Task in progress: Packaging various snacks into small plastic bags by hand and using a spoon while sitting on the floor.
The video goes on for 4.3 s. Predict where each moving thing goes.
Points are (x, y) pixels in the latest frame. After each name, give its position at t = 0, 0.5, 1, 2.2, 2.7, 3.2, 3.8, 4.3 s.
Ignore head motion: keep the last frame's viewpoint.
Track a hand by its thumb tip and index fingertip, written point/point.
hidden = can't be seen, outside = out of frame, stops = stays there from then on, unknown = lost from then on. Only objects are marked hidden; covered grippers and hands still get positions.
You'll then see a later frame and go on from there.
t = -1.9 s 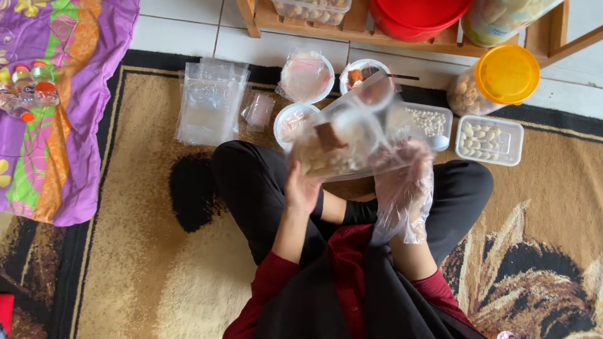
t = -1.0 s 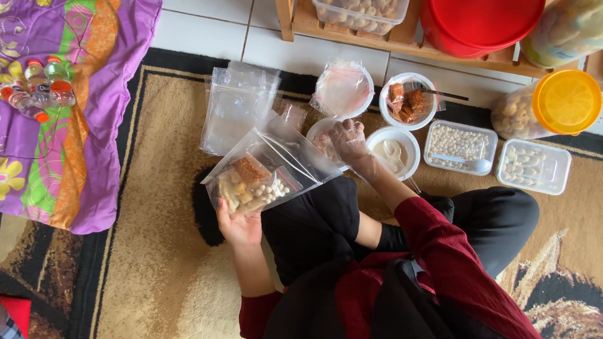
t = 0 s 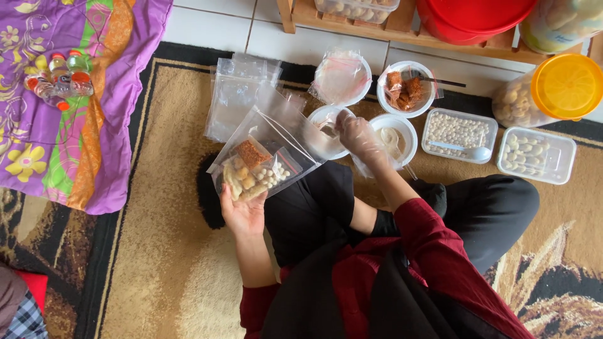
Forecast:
clear zip pouch of snacks: (264, 156) (300, 164) (353, 177) (381, 187) (424, 225) (411, 222) (389, 188) (393, 192)
small sachet of pale powder: (328, 128) (412, 134) (465, 167) (471, 199) (546, 219) (531, 260) (519, 237) (528, 217)
left hand: (219, 181)/(236, 173) (254, 181)/(261, 168) (302, 178)/(307, 168) (323, 180)/(315, 162) (361, 179)/(376, 192) (341, 180)/(361, 184) (328, 174)/(345, 180) (332, 186)/(338, 167)
right hand: (335, 132)/(335, 131) (424, 134)/(425, 125) (478, 170)/(479, 154) (467, 193)/(462, 191) (496, 180)/(487, 179) (509, 215)/(497, 216) (520, 234)/(510, 228) (551, 204)/(531, 208)

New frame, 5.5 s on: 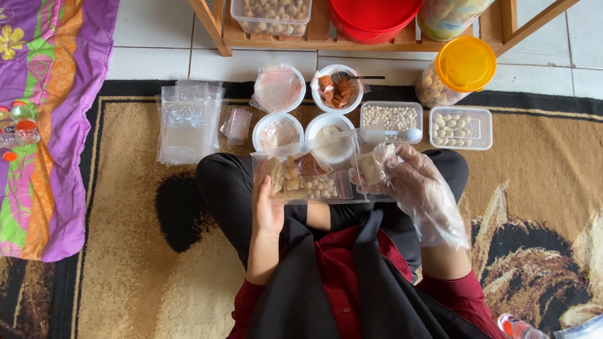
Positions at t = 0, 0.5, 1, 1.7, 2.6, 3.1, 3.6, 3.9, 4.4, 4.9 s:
clear zip pouch of snacks: (320, 172) (332, 177) (326, 179) (329, 180) (328, 173) (323, 169) (356, 142) (371, 164) (359, 199) (350, 193)
small sachet of pale powder: (371, 168) (367, 179) (341, 180) (330, 178) (331, 164) (324, 159) (339, 146) hidden hidden hidden
left hand: (266, 177)/(265, 160) (279, 175)/(273, 157) (278, 174)/(270, 155) (277, 178)/(268, 156) (287, 175)/(288, 166) (282, 175)/(282, 165) (324, 163)/(333, 165) (316, 168)/(293, 154) (354, 198)/(353, 193) (338, 182)/(337, 184)
right hand: (385, 159)/(382, 160) (373, 189)/(368, 180) (353, 181)/(348, 168) (357, 183)/(345, 166) (376, 171)/(351, 157) (387, 170)/(363, 147) (379, 156)/(386, 130) (407, 148)/(412, 144) (373, 185)/(369, 192) (361, 184)/(362, 185)

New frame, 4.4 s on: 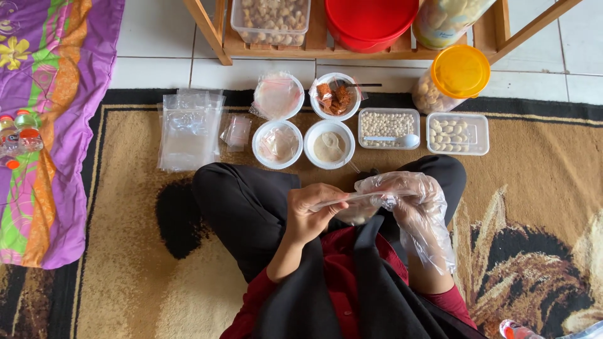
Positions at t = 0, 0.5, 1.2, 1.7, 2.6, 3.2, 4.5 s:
clear zip pouch of snacks: (356, 204) (347, 198) (341, 201) (346, 188) (346, 190) (353, 192) (347, 68)
left hand: (351, 203)/(350, 199) (335, 187)/(334, 190) (316, 180)/(322, 182) (346, 180)/(347, 183) (351, 183)/(344, 187) (352, 192)/(346, 194) (217, 96)/(228, 77)
right hand: (369, 190)/(365, 197) (357, 189)/(359, 190) (358, 190)/(368, 176) (341, 177)/(351, 160) (345, 174)/(353, 174) (353, 181)/(360, 189) (369, 109)/(366, 83)

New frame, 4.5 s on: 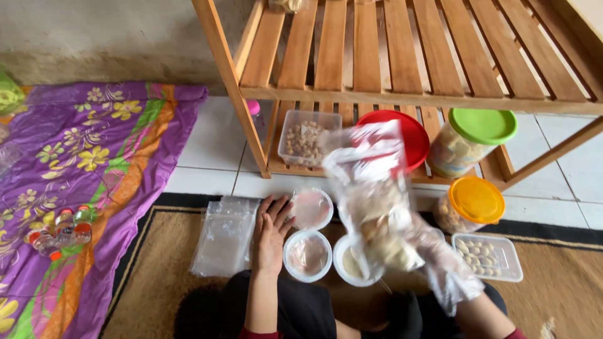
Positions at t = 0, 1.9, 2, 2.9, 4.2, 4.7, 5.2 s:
left hand: (265, 215)/(273, 197) (251, 220)/(257, 212) (251, 222)/(257, 214) (301, 258)/(290, 239) (297, 247)/(293, 235) (302, 254)/(301, 236) (318, 263)/(316, 239)
right hand: (398, 234)/(392, 208) (425, 25)/(405, 19) outside (342, 274)/(339, 269) (316, 250)/(321, 250) (316, 254)/(319, 256) (318, 251)/(323, 252)

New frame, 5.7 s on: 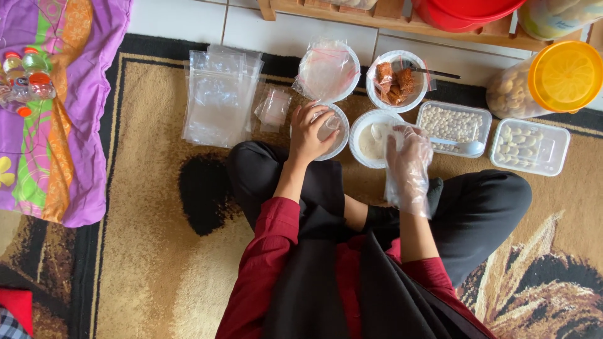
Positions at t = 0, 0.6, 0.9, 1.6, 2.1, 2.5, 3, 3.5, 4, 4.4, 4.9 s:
small clear plastic bag: (327, 129) (332, 130) (334, 131) (338, 135) (337, 135) (340, 134) (340, 136) (346, 143) (361, 158) (380, 162) (368, 131)
clear plastic spoon: (384, 143) (395, 146) (372, 148) (358, 139) (361, 139) (366, 137) (360, 138) (375, 153) (401, 200) (406, 196) (436, 145)
left hand: (336, 133)/(333, 114) (340, 137)/(338, 117) (341, 139)/(340, 119) (344, 142)/(350, 124) (343, 142)/(350, 121) (345, 144)/(352, 120) (349, 147)/(351, 121) (358, 152)/(355, 129) (378, 168)/(369, 142) (389, 171)/(394, 154) (371, 143)/(374, 120)
right hand: (391, 136)/(394, 132) (400, 159)/(401, 152) (385, 160)/(382, 155) (364, 143)/(361, 141) (378, 137)/(373, 136) (383, 135)/(382, 129) (373, 137)/(373, 131) (390, 142)/(384, 142) (418, 178)/(409, 176) (417, 190)/(417, 183) (459, 151)/(452, 149)

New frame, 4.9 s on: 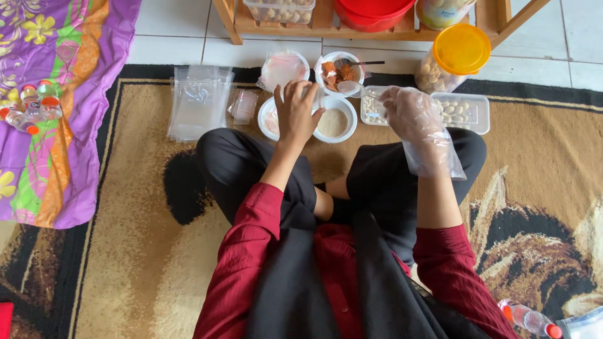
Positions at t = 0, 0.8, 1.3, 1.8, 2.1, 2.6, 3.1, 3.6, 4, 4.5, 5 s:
small clear plastic bag: (317, 100) (305, 121) (305, 121) (305, 121) (305, 122) (306, 125) (306, 125) (307, 126) (312, 127) (318, 126) (317, 118)
clear plastic spoon: (363, 92) (353, 124) (346, 130) (343, 127) (344, 131) (344, 131) (343, 122) (344, 120) (347, 117) (346, 107) (348, 107)
left hand: (322, 112)/(318, 88) (314, 127)/(306, 109) (314, 127)/(305, 110) (314, 127)/(304, 111) (314, 128)/(304, 111) (314, 132)/(306, 115) (315, 133)/(306, 114) (315, 134)/(307, 114) (318, 136)/(313, 118) (329, 137)/(323, 117) (326, 123)/(317, 108)
right hand: (386, 101)/(382, 103) (360, 130)/(360, 129) (353, 131)/(352, 131) (349, 128)/(349, 130) (349, 132)/(350, 133) (349, 133)/(350, 134) (355, 115)/(351, 120) (356, 113)/(352, 120) (367, 112)/(361, 117) (361, 101)/(357, 112) (359, 110)/(359, 111)

